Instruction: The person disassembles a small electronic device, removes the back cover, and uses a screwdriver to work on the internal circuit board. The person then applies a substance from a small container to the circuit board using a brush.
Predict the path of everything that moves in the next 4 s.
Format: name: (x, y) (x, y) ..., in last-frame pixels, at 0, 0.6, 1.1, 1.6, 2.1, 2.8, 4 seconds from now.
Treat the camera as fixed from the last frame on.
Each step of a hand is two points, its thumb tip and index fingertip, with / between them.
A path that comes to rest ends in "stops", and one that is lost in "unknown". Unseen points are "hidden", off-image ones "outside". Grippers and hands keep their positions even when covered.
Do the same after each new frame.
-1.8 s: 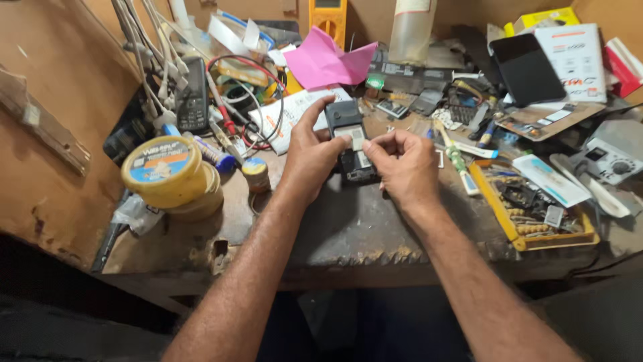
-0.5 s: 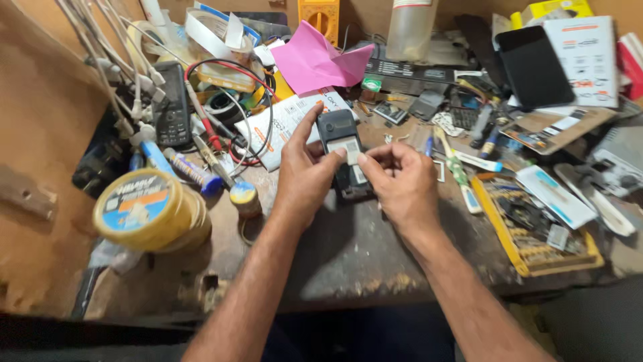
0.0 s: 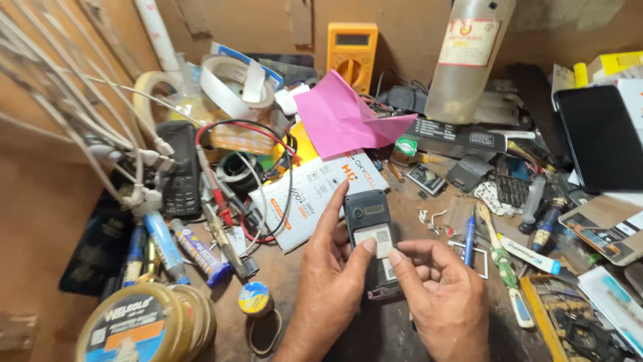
black keypad phone: (374, 243) (372, 214) (378, 218) (384, 213) (388, 221) (387, 224) (379, 224)
small white card with printed label: (373, 240) (371, 209) (377, 213) (383, 209) (387, 219) (384, 219) (379, 218)
white pry tool with blue end: (525, 253) (525, 253) (525, 253) (525, 253) (525, 253) (525, 253) (525, 233)
left hand: (374, 241)/(345, 181) (370, 217)/(356, 174) (375, 222)/(366, 178) (381, 217)/(373, 173) (383, 228)/(355, 164) (380, 223)/(364, 167) (372, 214)/(357, 169)
right hand: (395, 258)/(397, 249) (391, 216)/(396, 218) (395, 223)/(397, 222) (399, 215)/(397, 209) (410, 219)/(403, 215) (398, 220)/(408, 205) (549, 226)/(549, 219)

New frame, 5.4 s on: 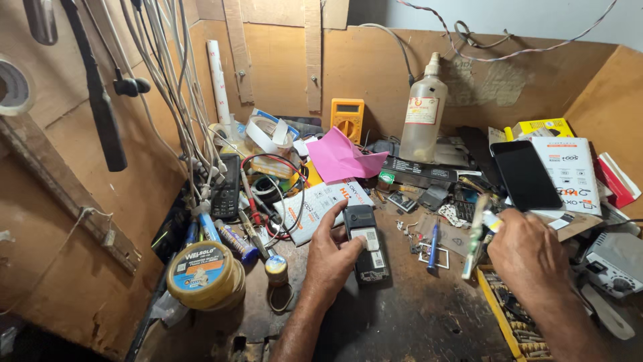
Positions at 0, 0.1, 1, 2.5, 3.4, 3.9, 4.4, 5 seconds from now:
white pry tool with blue end: (492, 221) (493, 227) (402, 255) (402, 253) (394, 250) (379, 236) (395, 257) (392, 266)
green and white toothbrush: (474, 238) (443, 235) stops
left hand: (359, 241)/(345, 203) (362, 239)/(346, 201) (358, 240)/(342, 202) (359, 239)/(344, 200) (360, 235)/(342, 201) (359, 236)/(342, 202) (350, 231)/(340, 201) (354, 230)/(341, 198)
right hand: (497, 231)/(506, 229) (489, 230)/(502, 228) (390, 245)/(392, 233) (394, 251)/(399, 244) (386, 240)/(389, 229) (383, 239)/(385, 230) (387, 240)/(383, 234) (376, 235)/(371, 234)

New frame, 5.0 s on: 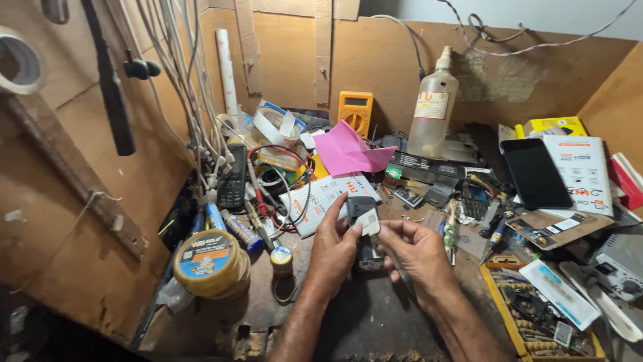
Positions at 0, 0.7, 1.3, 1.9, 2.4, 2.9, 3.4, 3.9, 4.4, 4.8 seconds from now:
small white card with printed label: (368, 222) (377, 236) (408, 229) stops
white pry tool with blue end: (397, 261) hidden hidden (381, 249) (395, 251) (409, 253) (402, 256) (398, 255) (388, 248) (387, 245)
left hand: (360, 224)/(347, 192) (364, 228)/(347, 195) (362, 228)/(356, 206) (373, 225)/(362, 205) (377, 224)/(363, 211) (370, 221)/(338, 191) (370, 221)/(338, 190) (371, 221)/(339, 188) (372, 222)/(342, 191) (368, 218)/(342, 190)
right hand: (382, 230)/(377, 229) (377, 227)/(377, 232) (420, 223)/(439, 219) (381, 256)/(389, 259) (401, 248)/(400, 264) (397, 255)/(398, 245) (391, 258)/(392, 242) (391, 259)/(390, 242) (390, 253)/(387, 239) (389, 249)/(388, 236)

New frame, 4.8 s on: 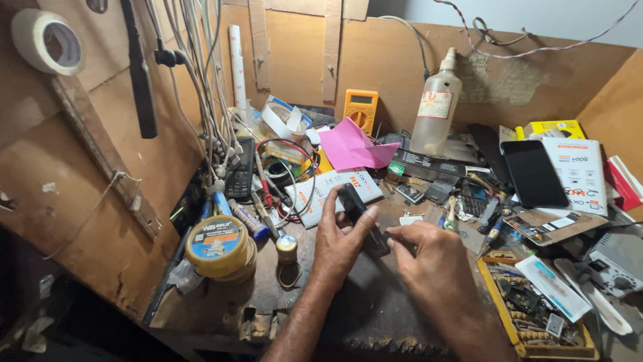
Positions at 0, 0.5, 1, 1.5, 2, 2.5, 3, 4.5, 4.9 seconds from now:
black keypad phone: (364, 219) (362, 221) (360, 222) (360, 219) (361, 222) (359, 221) (371, 231) (378, 235) (377, 227)
white pry tool with blue end: (391, 238) (385, 233) (373, 220) (364, 212) (369, 216) hidden hidden hidden (414, 237)
left hand: (373, 212)/(348, 185) (367, 208)/(348, 187) (362, 206)/(346, 190) (353, 201)/(345, 192) (349, 197)/(352, 193) (352, 199)/(353, 193) (354, 201)/(358, 193) (353, 204)/(363, 194) (390, 212)/(365, 196)
right hand: (393, 242)/(392, 230) (387, 237)/(386, 225) (377, 227)/(376, 218) (370, 217)/(365, 209) (373, 222)/(367, 212) (372, 214)/(371, 214) (386, 233)/(387, 224) (403, 243)/(402, 244) (394, 239)/(402, 220)

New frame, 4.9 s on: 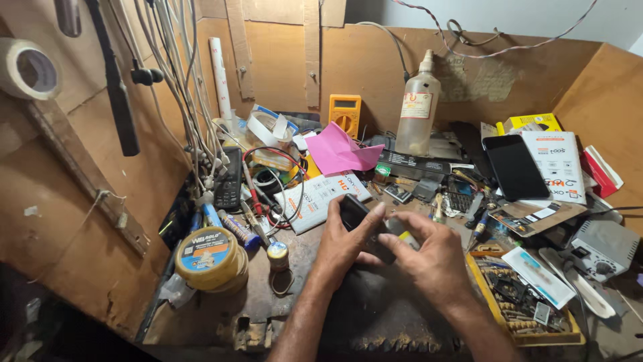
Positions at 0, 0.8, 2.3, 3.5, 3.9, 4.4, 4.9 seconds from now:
white pry tool with blue end: (404, 235) (394, 256) (407, 251) (387, 235) stops
left hand: (378, 213)/(354, 198) (357, 204)/(345, 201) (364, 213)/(344, 204) (362, 209)/(354, 195) (361, 210)/(353, 195) (358, 207)/(354, 194) (356, 208)/(350, 195)
right hand: (385, 238)/(391, 220) (392, 255)/(395, 241) (403, 254)/(403, 242) (392, 243)/(386, 228) (392, 243)/(386, 228) (389, 239)/(390, 234) (386, 240)/(388, 231)

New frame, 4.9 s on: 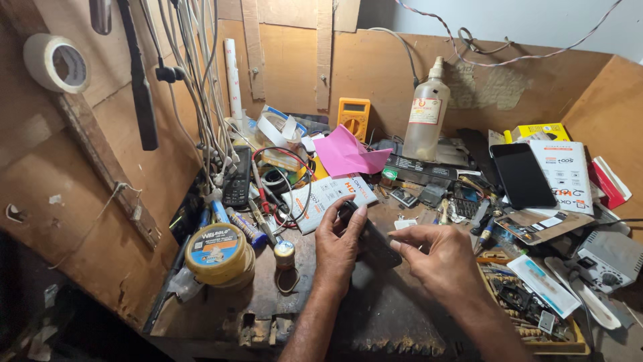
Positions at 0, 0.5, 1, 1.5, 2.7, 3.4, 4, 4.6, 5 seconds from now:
black keypad phone: (372, 235) (372, 237) (373, 235) (379, 236) (376, 226) (375, 224) (388, 219) (413, 214) (411, 215)
white pry tool with blue end: (392, 240) (405, 253) (418, 269) (431, 230) (469, 251) stops
left hand: (362, 211)/(356, 198) (363, 212)/(356, 199) (370, 216)/(350, 198) (377, 219)/(362, 205) (369, 220)/(370, 203) (369, 221)/(368, 200) (399, 209)/(386, 192) (428, 218)/(414, 199) (422, 211)/(405, 195)
right hand: (392, 245)/(394, 235) (408, 258)/(405, 245) (415, 272)/(420, 263) (436, 238)/(432, 226) (383, 254)/(388, 230) (385, 253)/(389, 230) (402, 240)/(398, 224) (418, 237)/(408, 219) (421, 236)/(411, 217)

